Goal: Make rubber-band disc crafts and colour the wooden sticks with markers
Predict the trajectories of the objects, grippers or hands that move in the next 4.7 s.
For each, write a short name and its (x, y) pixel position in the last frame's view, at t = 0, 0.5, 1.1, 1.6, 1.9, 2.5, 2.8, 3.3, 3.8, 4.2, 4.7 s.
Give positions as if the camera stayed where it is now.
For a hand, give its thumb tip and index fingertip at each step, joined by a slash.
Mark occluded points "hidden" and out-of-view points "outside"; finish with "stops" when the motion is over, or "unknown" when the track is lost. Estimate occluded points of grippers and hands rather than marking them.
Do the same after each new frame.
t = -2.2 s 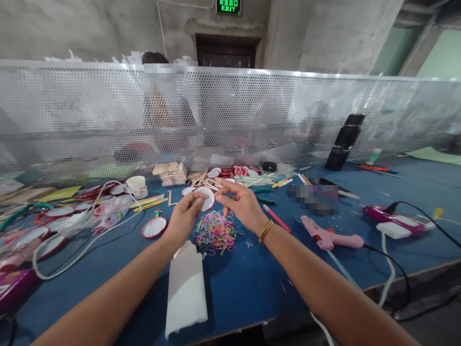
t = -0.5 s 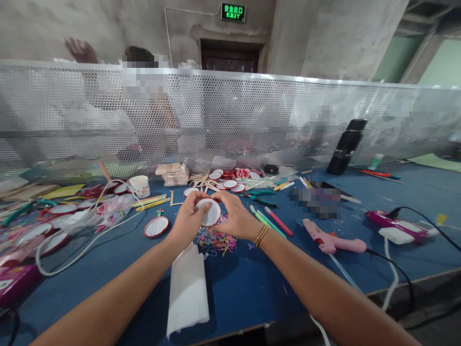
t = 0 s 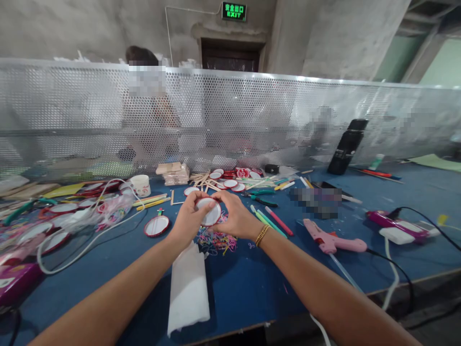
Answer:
white disc with red rim: (208, 211) (208, 212) (193, 202) (192, 202) (192, 201) (203, 209) stops
left hand: (216, 202)/(208, 198) (215, 201)/(207, 199) (198, 189)/(191, 191) (198, 189)/(190, 192) (196, 188)/(188, 190) (210, 195)/(206, 192) (209, 196)/(208, 196) (210, 196)/(209, 196) (208, 197)/(205, 197) stops
right hand: (208, 231)/(210, 200) (209, 231)/(210, 201) (202, 218)/(204, 218) (202, 219)/(199, 215) (202, 220)/(201, 218) (200, 225)/(207, 196) (201, 225)/(209, 202) (202, 225)/(210, 203) (206, 223)/(211, 195) (209, 221)/(207, 194) (206, 222)/(205, 197)

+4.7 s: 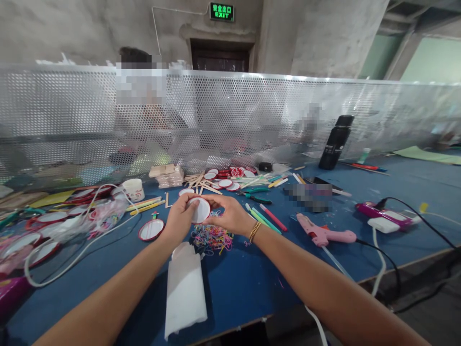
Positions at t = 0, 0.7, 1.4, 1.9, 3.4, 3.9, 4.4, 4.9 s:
white disc with red rim: (199, 210) (197, 208) (201, 210) (197, 208) (198, 207) (198, 208) (204, 207) (191, 200)
small rubber band: hidden hidden hidden hidden hidden (214, 213) (213, 206) (202, 212)
left hand: (200, 200)/(201, 198) (198, 199)/(199, 197) (198, 202)/(196, 196) (194, 202)/(192, 197) (193, 201)/(200, 204) (192, 207)/(200, 209) (209, 211)/(213, 207) (194, 202)/(197, 206)
right hand: (200, 223)/(198, 199) (224, 208)/(222, 209) (222, 204)/(222, 206) (220, 213)/(218, 213) (220, 220)/(218, 221) (215, 215)/(216, 213) (212, 212)/(216, 208) (211, 218)/(207, 220)

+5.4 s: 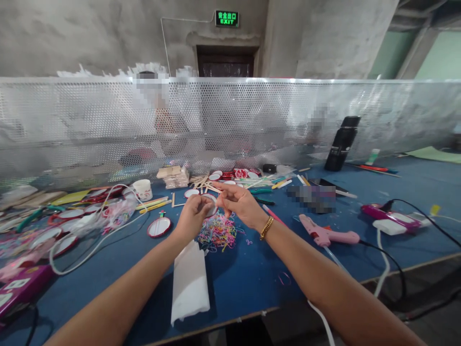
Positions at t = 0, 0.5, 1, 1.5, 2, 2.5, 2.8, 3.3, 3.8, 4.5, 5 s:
left hand: (209, 203)/(210, 206) (207, 204)/(203, 190) (208, 208)/(206, 195) (206, 205)/(204, 193) (205, 204)/(202, 192) (206, 206)/(205, 195) (208, 205)/(207, 197) (204, 202)/(202, 196) (206, 203)/(203, 198) (211, 207)/(209, 201) (211, 207)/(209, 201)
right hand: (217, 202)/(212, 185) (213, 223)/(209, 189) (215, 221)/(212, 185) (215, 222)/(211, 186) (215, 223)/(212, 189) (213, 227)/(209, 195) (212, 228)/(207, 195) (213, 226)/(212, 189) (212, 229)/(210, 191) (212, 230)/(207, 199) (211, 231)/(207, 201)

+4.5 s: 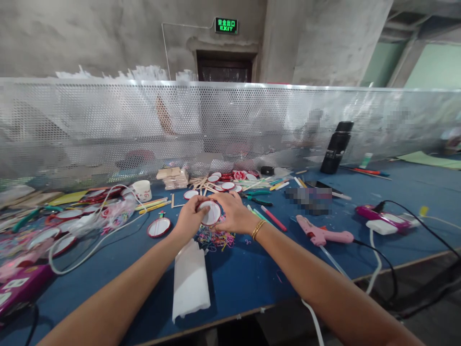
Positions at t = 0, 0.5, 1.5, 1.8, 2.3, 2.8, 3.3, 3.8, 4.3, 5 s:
white disc with red rim: (209, 212) (210, 212) (209, 209) (209, 211) (209, 211) (208, 211) (200, 204) (203, 209) (205, 214) (205, 210)
left hand: (211, 207)/(209, 201) (211, 207)/(209, 201) (211, 204)/(209, 199) (211, 205)/(209, 199) (209, 206)/(209, 199) (214, 203)/(208, 201) (203, 194)/(197, 194) (206, 198)/(207, 197) (204, 200)/(207, 203) (207, 201)/(210, 197)
right hand: (212, 229)/(207, 199) (211, 230)/(207, 201) (207, 231)/(207, 196) (208, 233)/(206, 197) (207, 233)/(206, 197) (205, 228)/(206, 202) (210, 206)/(212, 205) (210, 205)/(213, 209) (210, 210)/(213, 209) (213, 207)/(216, 205)

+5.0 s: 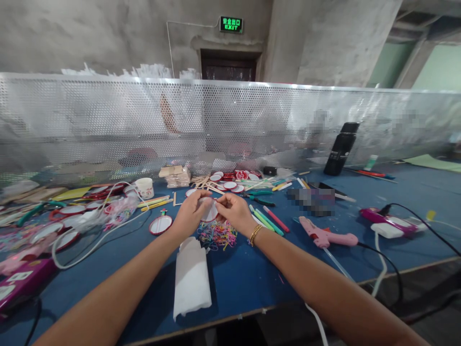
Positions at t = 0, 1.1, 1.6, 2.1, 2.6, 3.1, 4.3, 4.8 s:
left hand: (209, 200)/(212, 196) (215, 210)/(214, 192) (208, 199)/(205, 202) (208, 200)/(204, 202) (208, 200)/(204, 202) (207, 200)/(204, 202) (206, 198)/(202, 199) (204, 197)/(201, 198)
right hand: (215, 206)/(218, 204) (220, 201)/(222, 200) (224, 196)/(224, 201) (235, 214)/(234, 215) (239, 211)/(238, 215) (235, 214)/(235, 216) (215, 240)/(207, 222) (218, 213)/(215, 209)

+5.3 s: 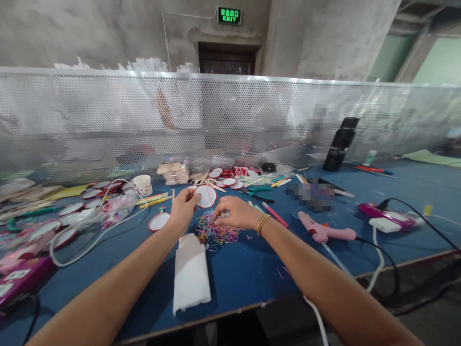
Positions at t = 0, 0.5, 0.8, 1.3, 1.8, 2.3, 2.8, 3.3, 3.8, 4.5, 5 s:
left hand: (203, 194)/(200, 195) (203, 194)/(200, 195) (202, 194)/(199, 195) (202, 195)/(200, 196) (202, 194)/(200, 195) (202, 194)/(200, 195) (203, 194)/(200, 196) (204, 194)/(200, 196) (201, 196)/(194, 193) (217, 204)/(217, 202) (204, 202)/(205, 205)
right hand: (215, 223)/(214, 221) (216, 215)/(216, 216) (216, 217)/(216, 217) (222, 215)/(219, 216) (222, 211)/(221, 212) (221, 213)/(218, 210) (224, 211)/(219, 209) (222, 218)/(228, 220) (218, 210)/(219, 211) (217, 200)/(221, 205) (214, 204)/(217, 207)

